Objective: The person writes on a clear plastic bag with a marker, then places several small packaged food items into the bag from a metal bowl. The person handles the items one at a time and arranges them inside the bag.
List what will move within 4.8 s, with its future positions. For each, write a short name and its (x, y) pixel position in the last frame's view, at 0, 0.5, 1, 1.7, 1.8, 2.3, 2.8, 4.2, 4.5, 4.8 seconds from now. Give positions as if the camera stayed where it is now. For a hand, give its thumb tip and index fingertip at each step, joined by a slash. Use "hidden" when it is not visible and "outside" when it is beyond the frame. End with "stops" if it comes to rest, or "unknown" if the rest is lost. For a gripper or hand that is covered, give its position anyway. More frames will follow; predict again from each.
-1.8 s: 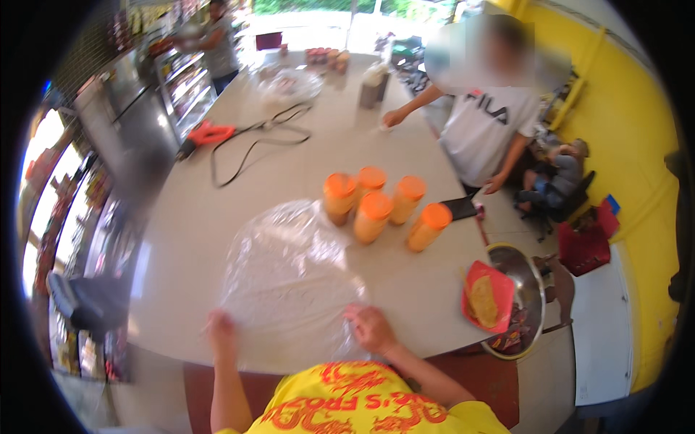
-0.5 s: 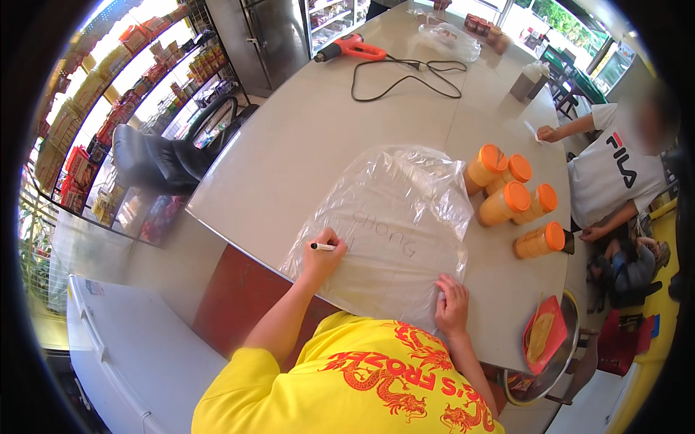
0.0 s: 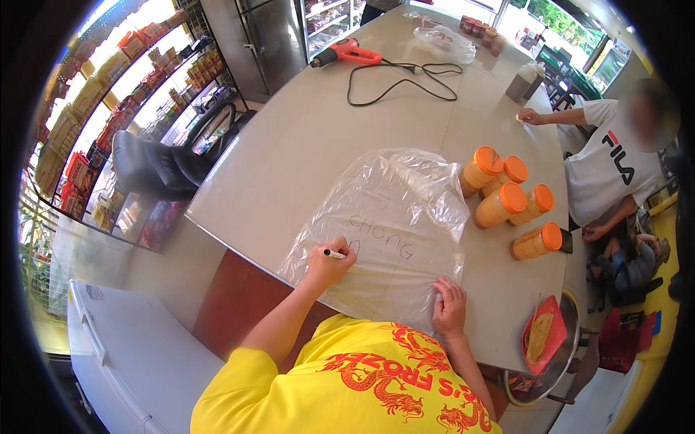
white marker pen: (335, 254) (323, 245) (329, 248) (348, 248) (350, 254) (352, 254) (356, 255) (375, 271) (355, 269) (310, 237)
left hand: (353, 250)/(342, 253) (344, 236)/(334, 241) (352, 237)/(343, 244) (365, 242)/(356, 245) (368, 246)/(357, 249) (372, 252)/(362, 254) (377, 253)/(367, 255) (391, 265)/(382, 267) (375, 262)/(366, 264) (327, 225)/(323, 220)

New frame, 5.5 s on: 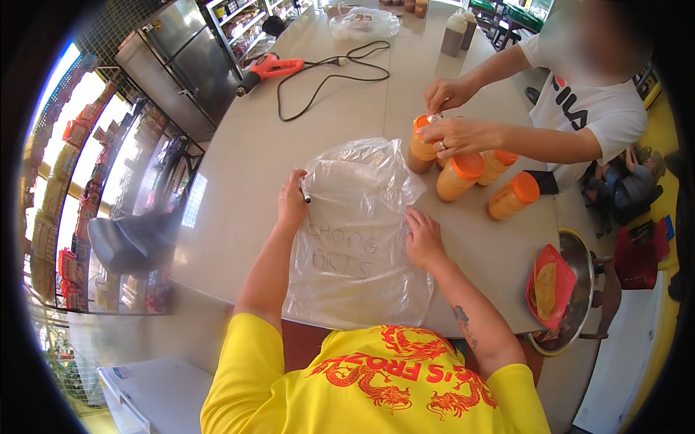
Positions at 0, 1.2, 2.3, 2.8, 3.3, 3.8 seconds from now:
white marker pen: (304, 191) (267, 283) (329, 266) (479, 333) (554, 360) (567, 330)
clear plastic bag: (356, 230) (348, 225) (392, 249) stops
left hand: (302, 192)/(304, 176) (277, 278)/(265, 262) (341, 255)/(341, 233) (478, 341)/(501, 328) (551, 363)/(564, 355) (560, 330)/(575, 321)
right hand: (408, 235)/(405, 220) (413, 312)/(405, 303) (432, 304)/(434, 291) (501, 342)/(487, 317) (553, 364)/(546, 346) (536, 317)/(536, 319)

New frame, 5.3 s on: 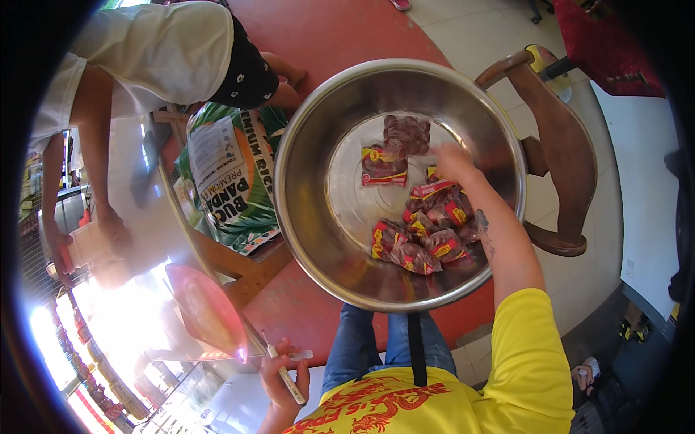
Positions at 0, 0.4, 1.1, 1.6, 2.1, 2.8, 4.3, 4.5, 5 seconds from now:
white marker pen: (286, 375) (285, 375) (282, 369) (282, 367) (285, 365) (290, 365) (289, 362) stops
red and yellow food packet: (437, 196) (434, 196) (377, 150) stops
red and yellow food packet: (454, 213) (454, 213) (439, 204) (381, 123) stops
red and yellow food packet: (439, 174) (439, 174) (439, 174) (439, 174) (443, 180) (432, 131) hidden hidden hidden
red and yellow food packet: (421, 221) (421, 221) (421, 221) (421, 221) (421, 221) (421, 221) (438, 130) stops
left hand: (302, 363)/(284, 356) (299, 361)/(282, 355) (300, 356)/(280, 352) (301, 355)/(280, 349) (303, 355)/(284, 349) (308, 355)/(289, 349) stops
right hand: (440, 173)/(433, 151) (453, 210)/(450, 195) (451, 207)/(446, 190) (432, 156)/(441, 130) (455, 194)/(452, 174) (447, 143)/(451, 119) (455, 145)/(460, 127) (444, 192)/(448, 177) (417, 233)/(427, 217)

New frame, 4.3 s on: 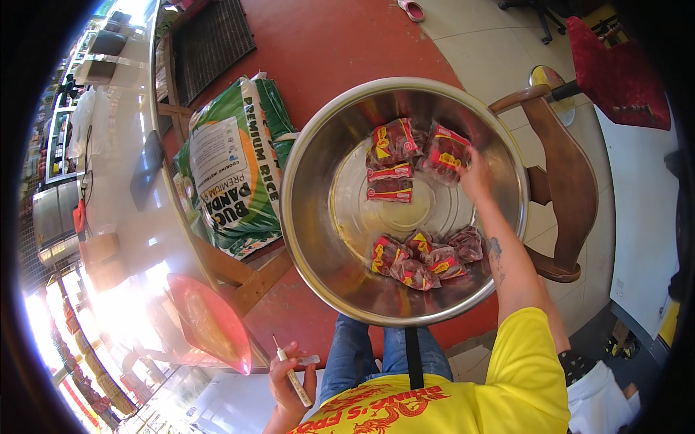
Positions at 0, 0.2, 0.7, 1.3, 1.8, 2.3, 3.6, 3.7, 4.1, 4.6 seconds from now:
red and yellow food packet: (420, 243) (420, 243) (419, 241) (432, 220) (441, 211) stops
red and yellow food packet: (444, 263) (444, 263) (444, 263) (444, 263) (437, 252) (432, 240) (417, 202) (417, 202) (417, 202) hidden
red and yellow food packet: (466, 244) (466, 244) (466, 244) (466, 244) (466, 244) (466, 244) (434, 186) (429, 190) stops
red and yellow food packet: (415, 275) (415, 275) (415, 275) (415, 275) (415, 275) (415, 275) (415, 275) (415, 275) (411, 266) (433, 166)
right hand: (460, 166)/(467, 149) (446, 211)/(450, 196) (416, 249)/(426, 234) (434, 221)/(437, 214) (438, 218)/(442, 212) (432, 250)/(436, 234) (428, 225)/(440, 197) (419, 238)/(429, 210) (421, 279)/(425, 261) (434, 172)/(442, 157)

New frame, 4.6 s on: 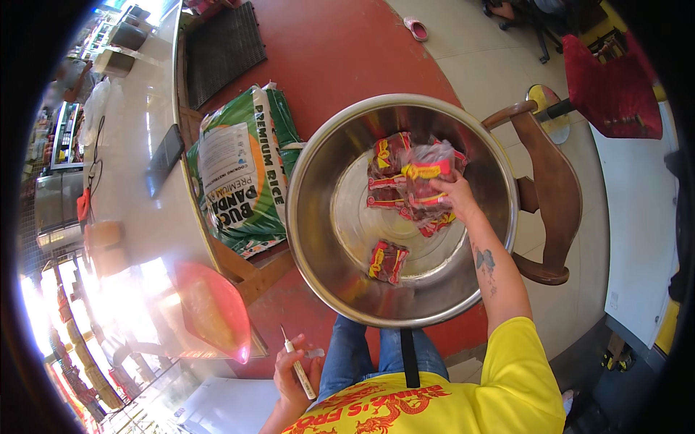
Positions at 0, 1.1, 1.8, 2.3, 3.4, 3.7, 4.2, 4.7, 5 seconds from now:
white marker pen: (299, 369) (298, 372) (277, 367) (241, 394) (139, 348) (116, 346) (113, 344) (128, 338) (131, 337)
red and yellow food packet: (430, 174) (438, 157) stops
red and yellow food packet: (387, 263) (390, 234) (423, 186) stops
left hand: (316, 358)/(300, 353) (298, 360)/(294, 342) (299, 365)/(282, 359) (243, 392)/(234, 382) (142, 350)/(139, 346) (117, 341)/(114, 337) (109, 334)/(108, 331) (124, 330)/(125, 326) (129, 326)/(130, 322)
right hand: (431, 181)/(438, 168) (397, 233)/(406, 221) (356, 311)/(355, 305) (239, 399)/(237, 393) (166, 340)/(164, 329) (164, 341)/(164, 338) (166, 331)/(165, 324) (162, 333)/(163, 324) (157, 335)/(159, 327)

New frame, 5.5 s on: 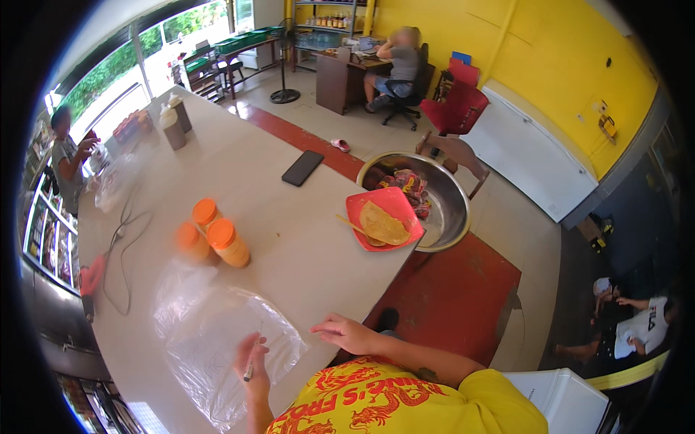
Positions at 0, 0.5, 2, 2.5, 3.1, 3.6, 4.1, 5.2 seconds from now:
white marker pen: (250, 366) (371, 320) (430, 195) (463, 230) (471, 241) (465, 245) (464, 251) (464, 255)
red and yellow food packet: hidden hidden hidden hidden hidden (413, 212) (414, 208) (430, 209)
red and yellow food packet: hidden hidden hidden hidden (414, 194) (421, 236) stops
red and yellow food packet: (411, 188) (411, 188) (411, 188) (411, 188) (405, 189) (410, 233) stops
left hand: (259, 347)/(255, 336) (390, 303)/(388, 304) (442, 202)/(435, 190) (463, 225)/(455, 227) (468, 236)/(461, 241) (464, 239)/(457, 244) (463, 245)/(455, 250) (463, 249)/(455, 254)
right hand: (321, 339)/(313, 331) (416, 299)/(408, 298) (451, 219)/(447, 223) (421, 196)/(422, 194) (406, 195)/(409, 192) (414, 236)/(413, 233) (414, 207)/(413, 209) (382, 193)/(381, 197)

